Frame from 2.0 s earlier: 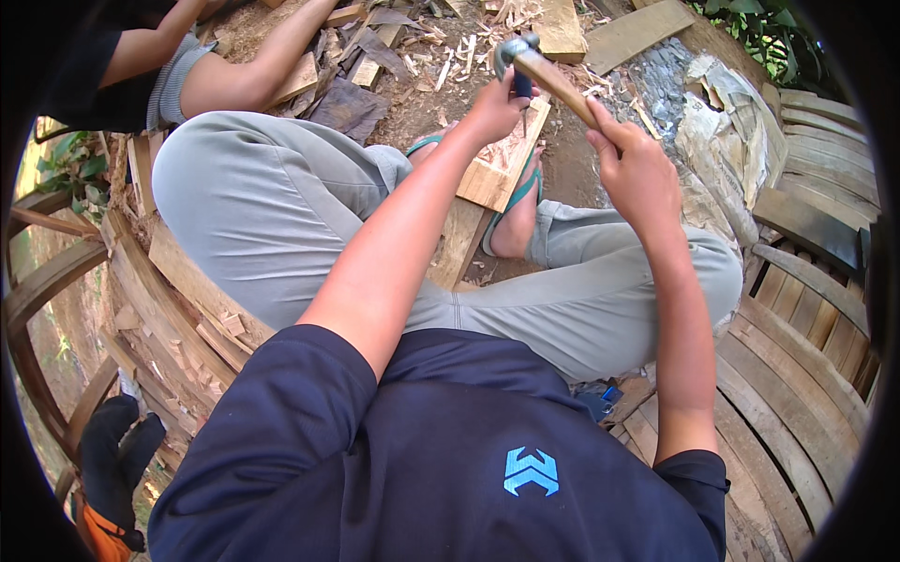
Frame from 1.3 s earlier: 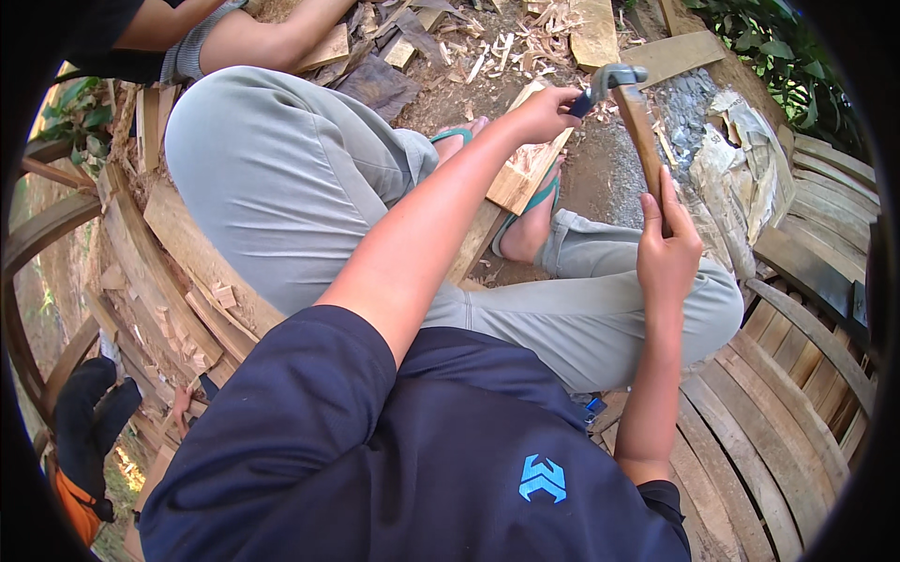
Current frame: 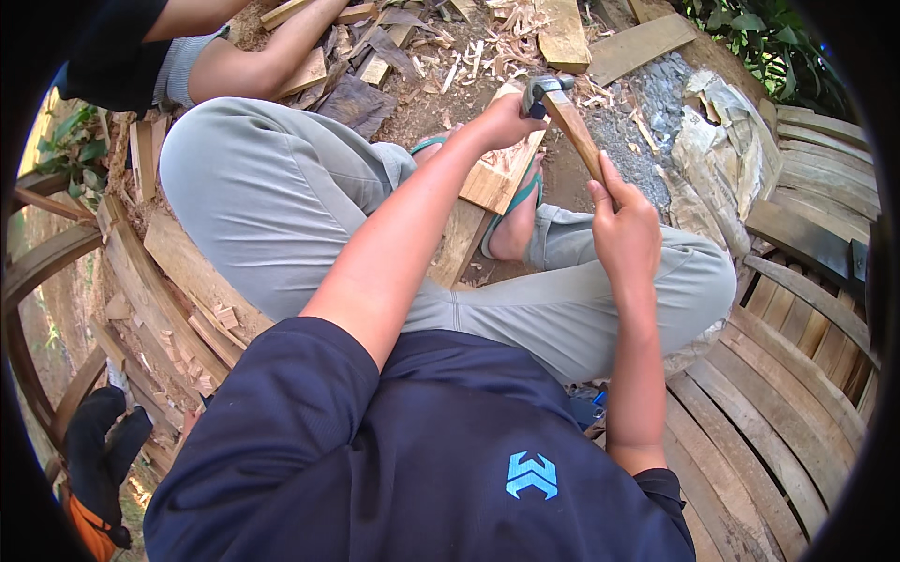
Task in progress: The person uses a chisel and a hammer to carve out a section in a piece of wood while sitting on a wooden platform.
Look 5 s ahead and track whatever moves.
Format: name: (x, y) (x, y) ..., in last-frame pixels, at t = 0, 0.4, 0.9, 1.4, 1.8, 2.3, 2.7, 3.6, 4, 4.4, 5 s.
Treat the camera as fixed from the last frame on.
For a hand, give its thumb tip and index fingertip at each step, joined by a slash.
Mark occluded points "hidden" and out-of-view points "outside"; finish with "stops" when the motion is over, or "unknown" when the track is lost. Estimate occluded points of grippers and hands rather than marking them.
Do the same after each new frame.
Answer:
wooden-handled claw hammer: (572, 126) (577, 124) (615, 125) (647, 46) hidden hidden hidden (596, 64) hidden hidden hidden
blue-handled chisel: (532, 115) (541, 135) (506, 85) (524, 84) (535, 86) (536, 84) (538, 85) (541, 94) (540, 94) (536, 96) (524, 106)
left hand: (547, 128)/(550, 117) (550, 157)/(559, 139) (525, 90)/(516, 78) (545, 83)/(525, 72) (555, 81)/(537, 72) (563, 85)/(543, 72) (558, 79)/(541, 68) (564, 91)/(539, 80) (564, 89)/(541, 78) (557, 87)/(539, 80) (545, 92)/(530, 83)
right hand: (600, 185)/(609, 153) (600, 189)/(611, 159) (626, 188)/(641, 160) (666, 74)/(664, 54) (634, 60)/(627, 49) (640, 77)/(636, 64) (633, 72)/(630, 66) (626, 78)/(626, 79) stops

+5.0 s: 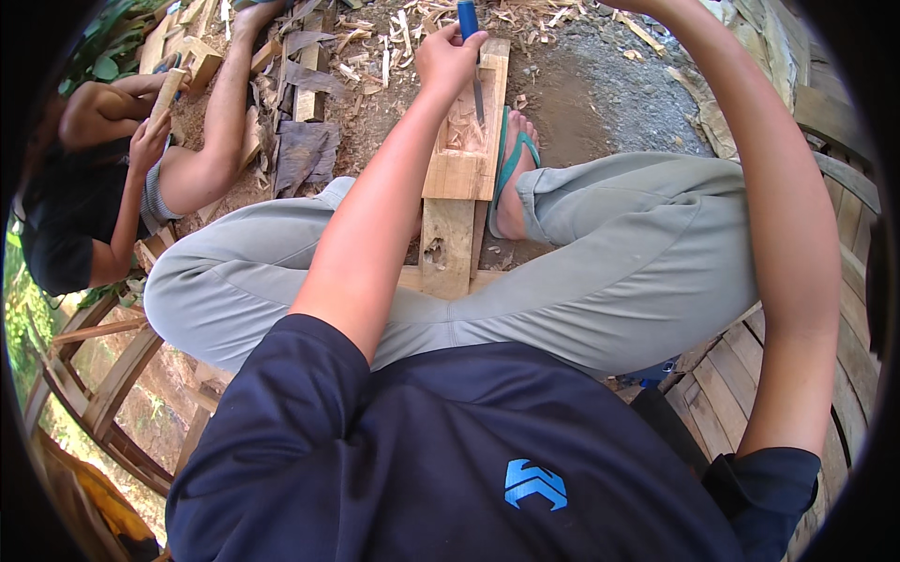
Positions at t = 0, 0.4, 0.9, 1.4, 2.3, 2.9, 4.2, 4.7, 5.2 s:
blue-handled chisel: (474, 62) (472, 51) (480, 50) (484, 46) (488, 47) (486, 56) (490, 56) (484, 54) (476, 53)
left hand: (488, 36)/(469, 32) (478, 26)/(467, 24) (488, 23)/(477, 15) (497, 21)/(483, 16) (501, 23)/(486, 15) (499, 23)/(485, 18) (511, 41)/(489, 20) (503, 37)/(482, 17) (484, 29)/(468, 13)

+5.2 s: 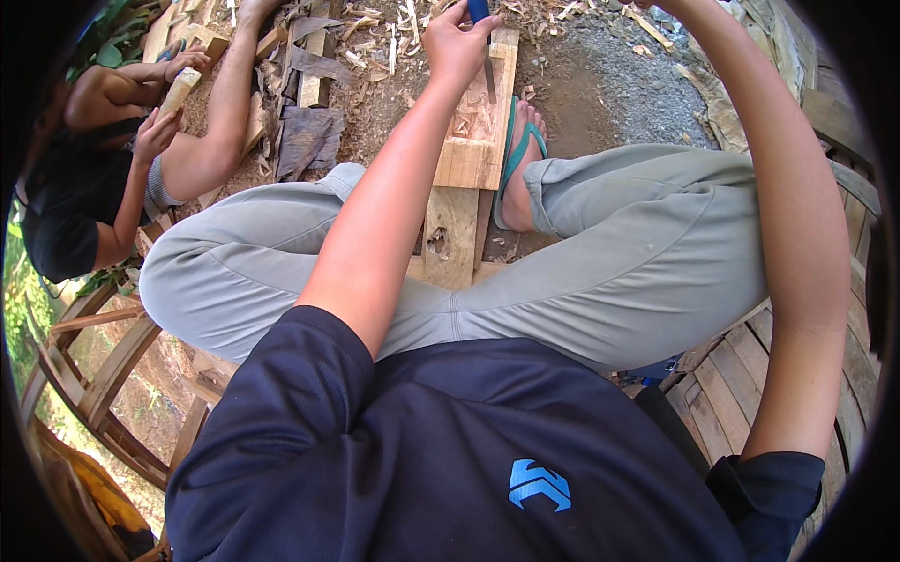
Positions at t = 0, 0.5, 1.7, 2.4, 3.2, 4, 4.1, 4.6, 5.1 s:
left hand: (494, 18)/(478, 2) (507, 13)/(496, 11) (506, 15)/(502, 10) (505, 17)/(495, 10) (506, 24)/(491, 18) (505, 24)/(492, 23) stops

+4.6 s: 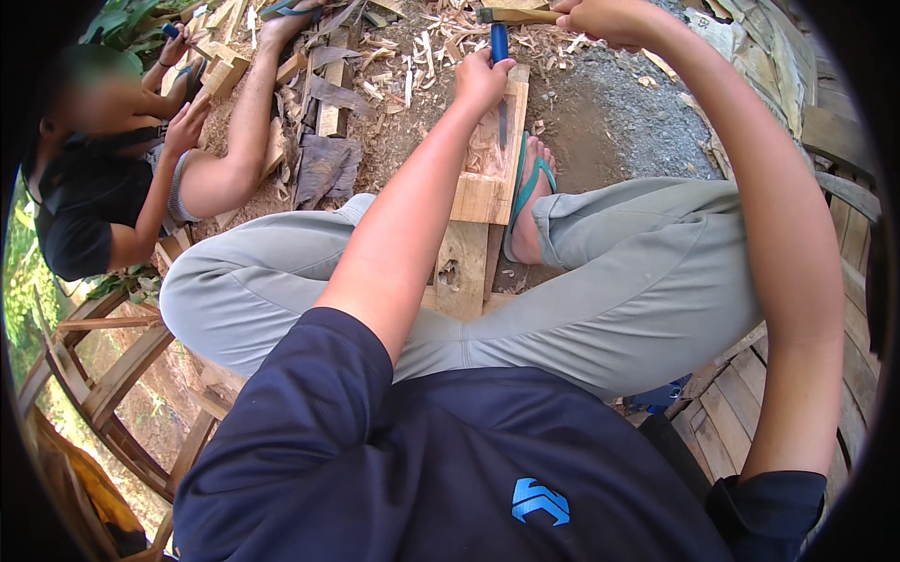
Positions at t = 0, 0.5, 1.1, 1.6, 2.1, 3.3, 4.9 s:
wooden-handled claw hammer: (530, 17) (531, 16) (535, 13) (537, 10) (536, 17) (500, 40) (530, 91)
blue-handled chisel: (502, 84) (501, 84) (508, 85) (506, 86) (505, 85) (526, 121) (535, 140)
left hand: (514, 63)/(501, 62) (513, 65)/(501, 62) (521, 67)/(503, 63) (518, 69)/(501, 64) (518, 71)/(501, 66) (514, 143)/(490, 105) (271, 282)/(281, 272)
right hand: (564, 22)/(573, 26) (566, 27)/(579, 30) (578, 23)/(597, 24) (554, 20)/(572, 18) (560, 21)/(574, 18) (536, 70)/(559, 74) (552, 120)/(590, 117)

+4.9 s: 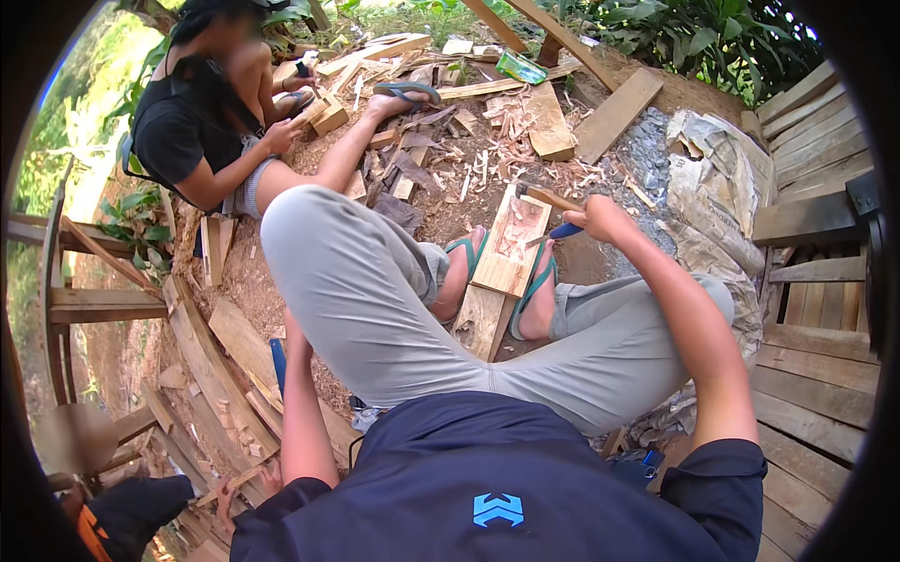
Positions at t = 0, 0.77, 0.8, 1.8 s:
wooden-handled claw hammer: (554, 200) (526, 187) (527, 187) (558, 244)
blue-handled chisel: (551, 235) (534, 219) (535, 221) (533, 228)
left hand: (300, 297)/(310, 295) (496, 191)/(494, 181) (509, 206)/(506, 194) (544, 244)/(548, 222)
right hand: (566, 219)/(590, 222) (527, 201)/(549, 210) (527, 201)/(549, 210) (542, 231)/(539, 241)

